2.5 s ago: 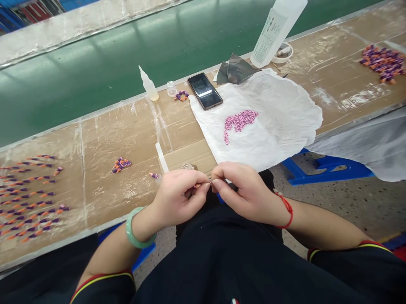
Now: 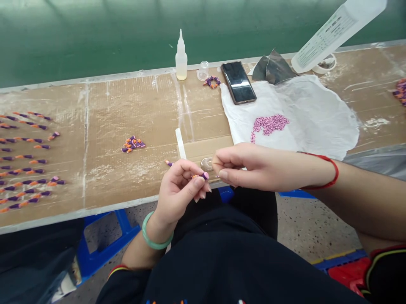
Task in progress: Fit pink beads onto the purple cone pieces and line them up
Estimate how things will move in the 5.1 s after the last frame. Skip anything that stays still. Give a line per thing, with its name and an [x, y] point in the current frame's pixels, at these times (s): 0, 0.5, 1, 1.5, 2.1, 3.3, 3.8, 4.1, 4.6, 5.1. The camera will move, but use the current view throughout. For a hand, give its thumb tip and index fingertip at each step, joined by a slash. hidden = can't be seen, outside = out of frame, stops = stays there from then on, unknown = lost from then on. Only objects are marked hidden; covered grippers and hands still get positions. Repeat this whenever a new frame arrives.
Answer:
purple and orange cone piece: [203, 176] [207, 180] [209, 179] [209, 176] [200, 177] [165, 165] [165, 165] [165, 165] hidden hidden
purple and orange cone piece: hidden hidden hidden hidden hidden hidden [137, 155] [136, 155] [137, 159] [164, 174]
left hand: [206, 177]/[200, 178] [209, 183]/[202, 181] [213, 182]/[206, 181] [215, 181]/[209, 182] [200, 180]/[201, 179] [128, 150]/[131, 154] [115, 154]/[116, 153] [133, 157]/[136, 155] [141, 160]/[135, 160] [170, 172]/[162, 173]
right hand: [220, 174]/[232, 180] [218, 179]/[233, 185] [218, 180]/[236, 185] [218, 176]/[231, 185] [251, 164]/[252, 172] [272, 161]/[270, 165] [281, 161]/[277, 164] [275, 162]/[272, 164] [280, 156]/[277, 158] [257, 148]/[255, 149]

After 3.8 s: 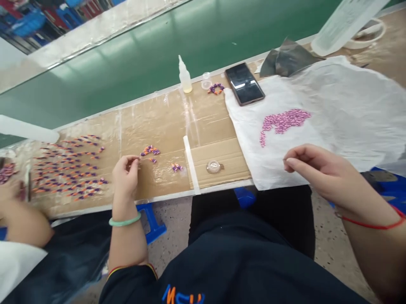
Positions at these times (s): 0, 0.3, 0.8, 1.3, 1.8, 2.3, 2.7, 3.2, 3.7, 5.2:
purple and orange cone piece: [154, 160] [153, 160] [152, 164] [173, 175] [173, 174] [214, 193] [257, 196] [258, 198] hidden [202, 187]
left hand: [137, 160]/[139, 159] [150, 162]/[153, 160] [154, 164]/[150, 164] [175, 174]/[171, 175] [176, 173]/[171, 173] [217, 187]/[219, 181] [265, 190]/[265, 171] [273, 194]/[256, 187] [267, 199]/[252, 196] [207, 190]/[199, 189]
right hand: [287, 162]/[287, 165] [282, 162]/[282, 165] [287, 156]/[286, 158] [267, 148]/[265, 149] [269, 151]/[269, 153] [269, 151]/[272, 156] [267, 170]/[269, 176] [274, 183]/[267, 192] [265, 202]/[257, 199] [228, 169]/[233, 174]

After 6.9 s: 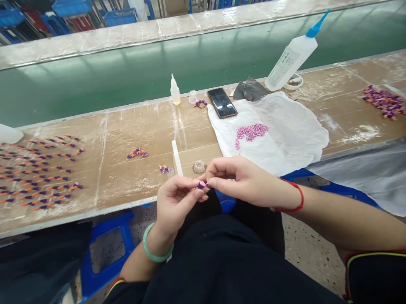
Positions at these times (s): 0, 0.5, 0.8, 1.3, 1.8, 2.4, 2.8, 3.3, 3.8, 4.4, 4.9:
purple and orange cone piece: [201, 185] [204, 185] [205, 184] [206, 182] [204, 181] [164, 171] hidden hidden hidden hidden hidden
purple and orange cone piece: hidden hidden hidden hidden hidden hidden [130, 161] [138, 159] [171, 173] [186, 181] [207, 183]
left hand: [206, 191]/[198, 188] [209, 191]/[202, 188] [211, 190]/[203, 187] [212, 188]/[204, 186] [205, 181]/[207, 181] [142, 162]/[143, 160] [130, 163]/[131, 162] [143, 160]/[141, 160] [170, 170]/[166, 174] [184, 178]/[182, 184] [206, 177]/[201, 189]
right hand: [205, 185]/[211, 188] [213, 185]/[215, 192] [215, 184]/[214, 193] [216, 184]/[216, 193] [228, 177]/[215, 180] [244, 162]/[237, 162] [247, 160]/[241, 161] [266, 143]/[257, 142] [252, 139]/[249, 141] [250, 140]/[251, 143] [251, 143]/[249, 146]

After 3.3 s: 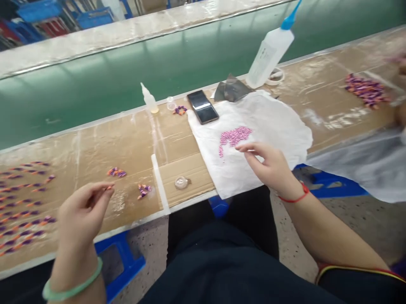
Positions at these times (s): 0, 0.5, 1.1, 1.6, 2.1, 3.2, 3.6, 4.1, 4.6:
purple and orange cone piece: [109, 187] [147, 199] [165, 205] [185, 208] [214, 194] [214, 203] [214, 208] [213, 206] hidden
left hand: [115, 188]/[113, 187] [145, 197]/[143, 200] [162, 204]/[161, 209] [182, 204]/[180, 216] [215, 189]/[217, 193] [211, 202]/[213, 209] [217, 200]/[212, 208] [210, 203]/[208, 212] [209, 205]/[209, 217]
right hand: [247, 153]/[238, 153] [236, 145]/[233, 147] [235, 146]/[235, 150] [235, 150]/[234, 154] [223, 182]/[222, 193] [218, 201]/[215, 207] [218, 202]/[219, 206] [220, 199]/[217, 206] [218, 208]/[221, 212]

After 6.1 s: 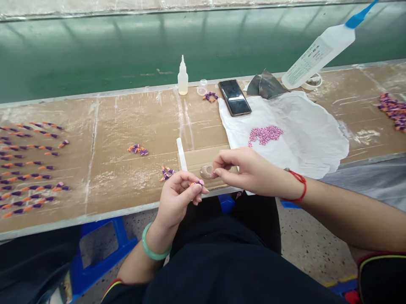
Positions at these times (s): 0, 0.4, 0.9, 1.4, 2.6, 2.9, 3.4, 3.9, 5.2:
purple and orange cone piece: [200, 182] [219, 188] [231, 194] [233, 193] [165, 177] hidden hidden hidden hidden
purple and orange cone piece: hidden hidden hidden hidden hidden [134, 150] [129, 149] [170, 177] [248, 183]
left hand: [206, 185]/[197, 185] [231, 196]/[216, 193] [250, 205]/[231, 200] [253, 202]/[236, 197] [147, 163]/[146, 163] [133, 152]/[134, 151] [131, 151]/[130, 153] [175, 179]/[164, 178] [252, 180]/[252, 185]
right hand: [215, 171]/[220, 176] [232, 191]/[237, 195] [250, 198]/[250, 206] [249, 196]/[251, 206] [259, 170]/[248, 172] [261, 171]/[250, 172] [290, 161]/[280, 162] [259, 159]/[258, 162] [261, 175]/[260, 183]

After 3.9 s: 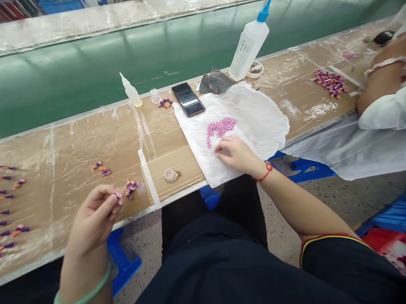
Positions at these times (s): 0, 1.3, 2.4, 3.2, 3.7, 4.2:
purple and orange cone piece: [119, 195] [200, 180] hidden hidden hidden [158, 193]
left hand: [121, 195]/[116, 197] [201, 177]/[205, 181] [196, 184]/[199, 191] [192, 188]/[193, 196] [184, 187]/[183, 196] [159, 189]/[157, 194]
right hand: [219, 153]/[218, 156] [209, 170]/[209, 178] [203, 183]/[208, 192] [201, 187]/[202, 193] [190, 188]/[192, 191] [184, 174]/[185, 176]

